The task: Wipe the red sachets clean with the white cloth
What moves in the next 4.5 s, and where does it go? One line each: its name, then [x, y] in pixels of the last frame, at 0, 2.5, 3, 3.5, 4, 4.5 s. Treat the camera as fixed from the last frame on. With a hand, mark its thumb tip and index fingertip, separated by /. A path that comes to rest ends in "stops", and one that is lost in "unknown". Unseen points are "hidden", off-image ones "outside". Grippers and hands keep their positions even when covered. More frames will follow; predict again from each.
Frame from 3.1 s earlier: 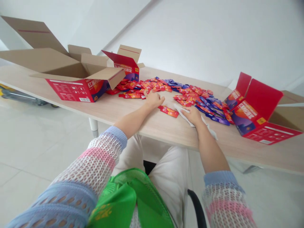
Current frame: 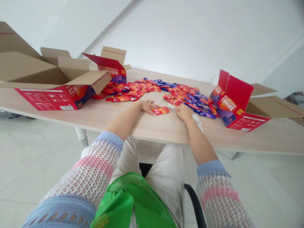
white cloth: [175, 110] [166, 108] [169, 104] [159, 111] [172, 107] [156, 110]
right hand: [174, 108]/[174, 106] [165, 108]/[166, 106] [169, 106]/[169, 103] [158, 111]/[158, 109] [174, 107]/[176, 104] [158, 111]/[157, 109]

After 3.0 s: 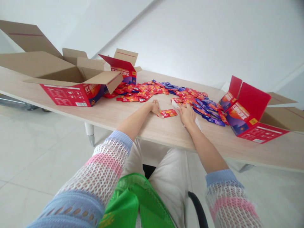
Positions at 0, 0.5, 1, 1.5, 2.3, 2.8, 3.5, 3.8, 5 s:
white cloth: [177, 108] [167, 113] [180, 110] [163, 112] [166, 109] [174, 113] [185, 120] [167, 111] [179, 119]
right hand: [177, 109]/[178, 106] [166, 113]/[166, 111] [181, 110]/[184, 108] [166, 113]/[164, 111] [171, 112]/[166, 108] unknown

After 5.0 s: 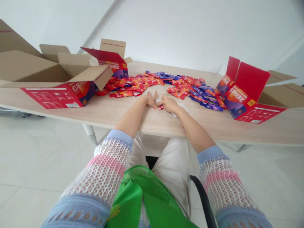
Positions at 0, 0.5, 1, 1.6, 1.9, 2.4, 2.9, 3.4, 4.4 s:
white cloth: [177, 109] [175, 114] [178, 108] [164, 104] [173, 104] [181, 105] [170, 102] [178, 105] [184, 108]
left hand: [160, 112]/[156, 91] [161, 112]/[159, 94] [161, 113]/[162, 100] stops
right hand: [160, 105]/[157, 103] [165, 107]/[160, 106] [174, 106]/[171, 106] [165, 104]/[159, 96] [170, 104]/[166, 101] [178, 103]/[174, 101] [171, 100]/[167, 96] [175, 101]/[173, 100] [161, 106]/[159, 102]

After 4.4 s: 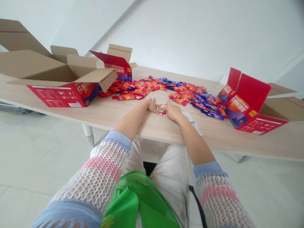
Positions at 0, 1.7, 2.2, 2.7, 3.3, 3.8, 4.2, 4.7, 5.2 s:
red sachet: [162, 112] hidden [166, 109] [162, 111] [162, 112] [162, 112] [166, 109] [168, 109] [169, 113]
white cloth: [185, 115] [175, 112] [179, 111] [167, 109] [185, 107] [166, 109] [179, 108] [179, 108] [182, 103]
right hand: [163, 111]/[161, 108] [168, 109]/[166, 105] [175, 104]/[174, 101] [165, 108]/[163, 105] [183, 100]/[186, 99] [163, 109]/[165, 106] [176, 107]/[179, 105] [176, 107]/[180, 105] [182, 98]/[185, 99]

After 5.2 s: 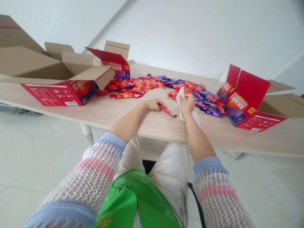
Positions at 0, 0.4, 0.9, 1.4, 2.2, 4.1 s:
white cloth: [181, 101] [178, 100] [165, 107] [168, 104] [176, 104] [164, 107]
right hand: [181, 96]/[183, 97] [182, 91]/[183, 93] [163, 102]/[165, 101] [165, 106]/[166, 103] [175, 102]/[177, 99] [163, 111]/[162, 109]

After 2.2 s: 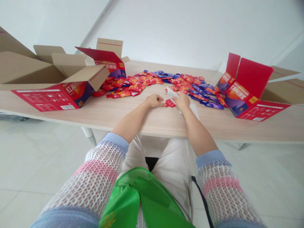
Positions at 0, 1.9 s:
white cloth: [174, 99] [162, 103]
right hand: [173, 97]/[176, 94] [162, 107]/[161, 105]

